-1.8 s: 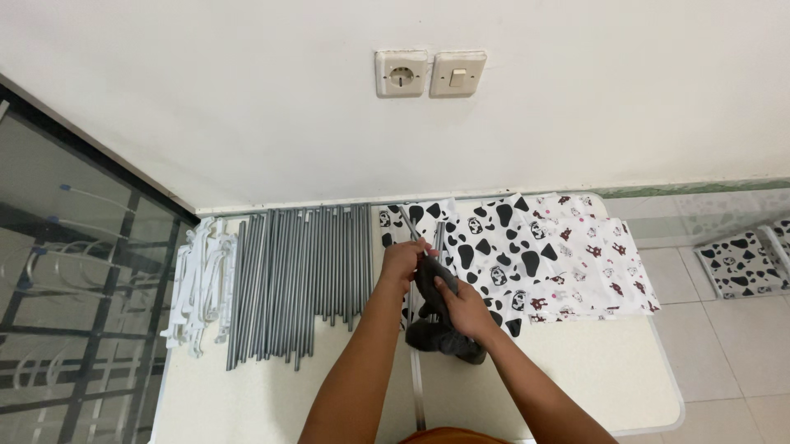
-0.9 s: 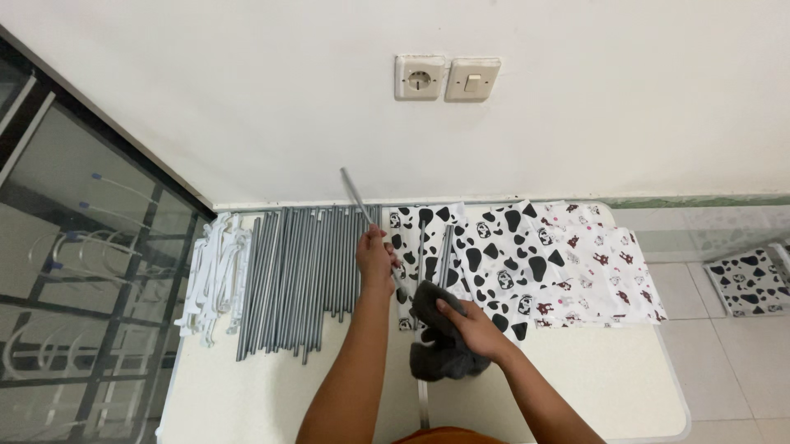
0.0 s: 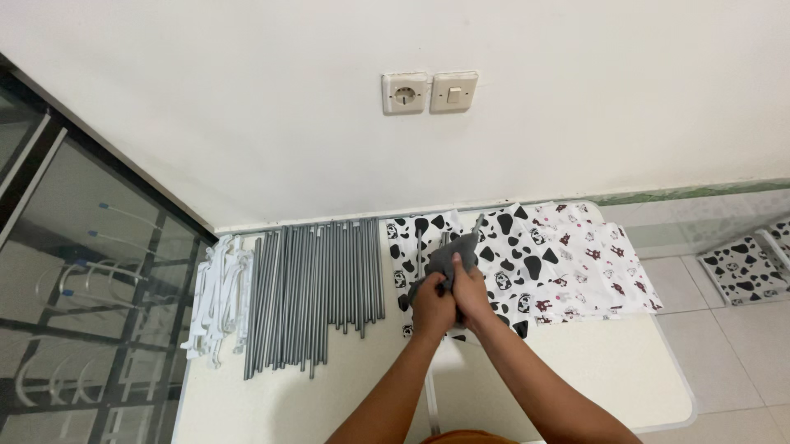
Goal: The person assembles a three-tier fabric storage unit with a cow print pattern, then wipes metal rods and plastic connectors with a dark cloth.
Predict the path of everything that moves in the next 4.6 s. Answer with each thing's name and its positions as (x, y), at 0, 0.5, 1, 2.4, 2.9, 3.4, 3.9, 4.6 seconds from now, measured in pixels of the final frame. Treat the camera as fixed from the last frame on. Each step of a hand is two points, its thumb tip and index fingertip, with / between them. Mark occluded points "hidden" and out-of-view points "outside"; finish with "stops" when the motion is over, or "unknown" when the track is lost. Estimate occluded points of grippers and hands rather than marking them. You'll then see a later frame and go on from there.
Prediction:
dark gray cloth: (449, 265) (477, 247) (467, 268) (471, 261) (462, 279) (456, 300) (453, 307) (473, 302)
gray metal rod: (459, 257) (473, 266) (469, 273) (491, 233) (461, 238) (428, 234) (415, 244) (418, 243)
left hand: (449, 285)/(449, 278) (466, 283)/(470, 270) (465, 270)/(461, 292) (432, 245)/(435, 261) (443, 213)/(453, 213) (422, 213)/(416, 220) (407, 227)/(408, 232) (408, 240)/(427, 249)
right hand: (458, 252)/(448, 262) (498, 226)/(485, 235) (498, 229)/(486, 239) (494, 228)/(483, 237) (463, 233)/(453, 247) (447, 256)/(443, 271) (438, 268)/(441, 289) (483, 248)/(473, 266)

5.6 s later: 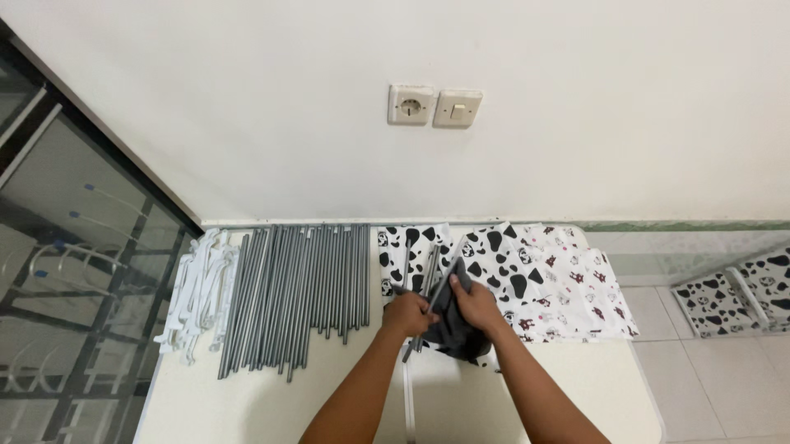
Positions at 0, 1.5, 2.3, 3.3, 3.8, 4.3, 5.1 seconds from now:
dark gray cloth: (457, 321) (500, 315) stops
gray metal rod: (437, 294) (409, 285) (414, 281) (413, 275) hidden hidden hidden
small bunch of gray metal rods: (427, 274) (407, 277) (415, 283) (423, 263) stops
white plastic connector: hidden hidden hidden hidden (163, 310) (162, 304) (283, 274)
white plastic connector: hidden hidden hidden hidden (196, 298) (202, 292) (324, 271)
left hand: (435, 325)/(426, 326) (408, 311)/(404, 302) (402, 309)/(394, 307) (296, 306)/(293, 309) (187, 330)/(173, 329) (183, 325)/(176, 329) (289, 307)/(277, 306)
right hand: (452, 278)/(462, 297) (415, 306)/(430, 305) (416, 303)/(426, 292) (308, 305)/(313, 301) (202, 302)/(219, 293) (208, 286)/(221, 289) (348, 243)/(357, 250)

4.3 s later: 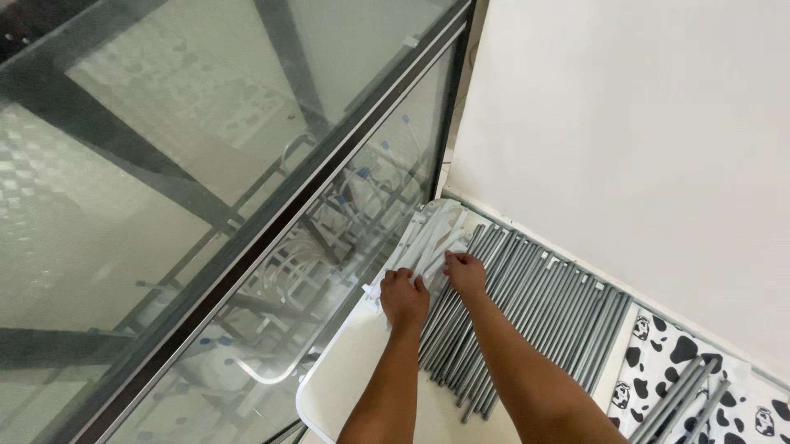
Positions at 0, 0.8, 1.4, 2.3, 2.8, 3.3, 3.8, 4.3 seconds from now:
white plastic connector: (416, 247) (535, 307) (624, 412) outside outside outside outside outside
white plastic connector: (441, 253) (575, 336) outside outside hidden hidden hidden hidden
left hand: (420, 278)/(411, 275) (520, 343)/(506, 329) (594, 439)/(581, 425) outside outside outside outside outside
right hand: (448, 251)/(450, 258) (615, 324)/(613, 333) outside outside outside outside outside outside

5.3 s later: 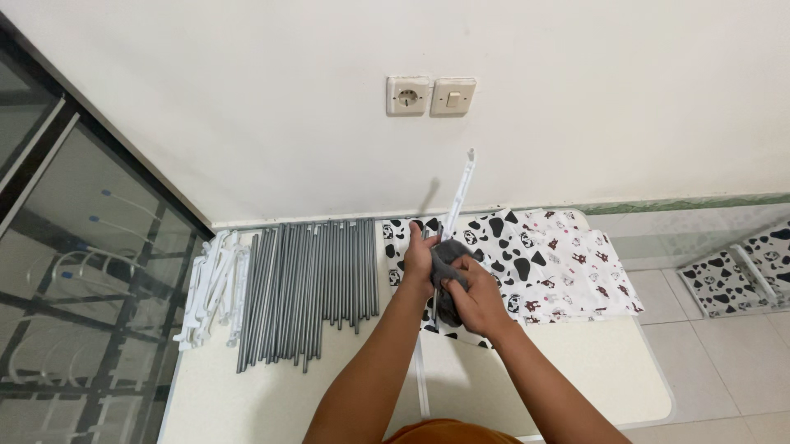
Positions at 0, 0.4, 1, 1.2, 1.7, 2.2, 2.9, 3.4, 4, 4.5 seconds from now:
dark gray cloth: (451, 277) (453, 290) (477, 273) (486, 239) (472, 263) (452, 272) (443, 299) (440, 307) (472, 283) (461, 300)
white plastic connector: (454, 212) (446, 225) (447, 239) (449, 234) (446, 248) (442, 235) (439, 240) (434, 235) (432, 219) (476, 236)
left hand: (414, 225)/(447, 236) (434, 242)/(453, 244) (432, 255)/(443, 259) (437, 252)/(449, 256) (439, 255)/(445, 243) (434, 250)/(433, 240) (422, 248)/(434, 250) (421, 250)/(436, 251) (428, 234)/(431, 247) (471, 280)/(469, 264)
right hand: (448, 281)/(447, 281) (450, 298)/(452, 290) (500, 237)/(492, 243) (504, 217)/(499, 220) (472, 235)/(472, 237) (457, 251)/(458, 249) (441, 278)/(444, 282) (442, 288)/(443, 293) (507, 273)/(481, 257) (511, 268)/(476, 277)

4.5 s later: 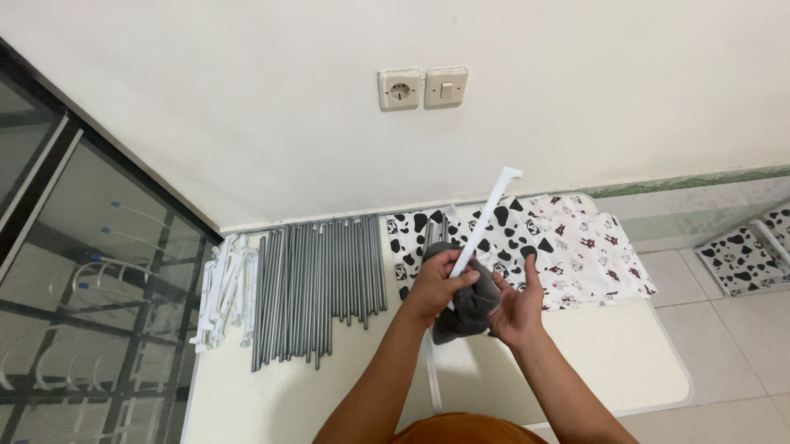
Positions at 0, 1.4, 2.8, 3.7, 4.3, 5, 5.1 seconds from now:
dark gray cloth: (467, 296) (500, 279) (467, 294) (469, 315) (459, 307) (467, 313) (463, 316)
white plastic connector: (479, 232) (465, 240) (444, 216) (412, 211) (410, 196) (418, 194) (421, 193)
left hand: (475, 276)/(472, 260) (479, 299)/(460, 282) (460, 252)/(458, 252) (413, 212)/(422, 231) (415, 205)/(423, 226) (423, 204)/(428, 226) (426, 205)/(430, 227)
right hand: (516, 262)/(480, 273) (532, 220)/(539, 217) (462, 268)/(469, 251) (460, 271)/(457, 264) (456, 270)/(452, 260) stops

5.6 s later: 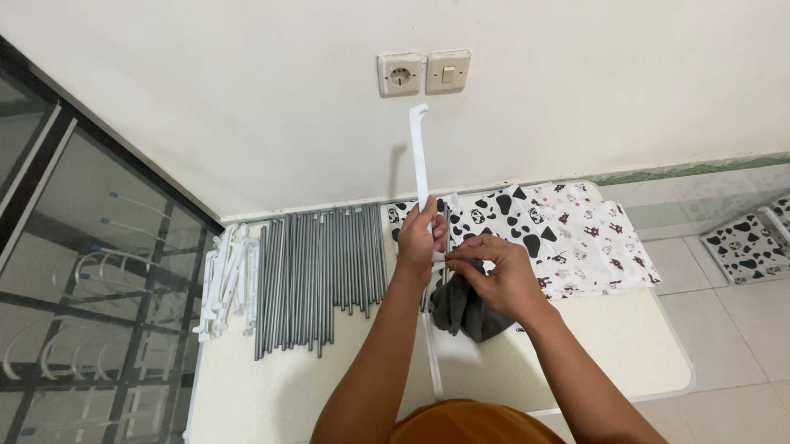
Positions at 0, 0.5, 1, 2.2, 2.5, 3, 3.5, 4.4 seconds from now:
dark gray cloth: (464, 308) (460, 309) (448, 304) (462, 311) (459, 310) (460, 316) (453, 315) (459, 322)
white plastic connector: (422, 183) (424, 186) (404, 192) (413, 199) (412, 202) (402, 188) (411, 210) (414, 235)
left hand: (430, 196)/(437, 213) (429, 200)/(430, 221) (410, 200)/(418, 221) (421, 209)/(425, 231) (418, 210)/(423, 230) (415, 212)/(423, 228) (420, 219)/(427, 233) (422, 236)/(432, 245)
right hand: (454, 266)/(448, 255) (450, 266)/(449, 255) (441, 279)/(438, 256) (452, 266)/(448, 250) (448, 271)/(444, 254) (440, 258)/(436, 246) (441, 273)/(445, 245) (445, 281)/(446, 269)

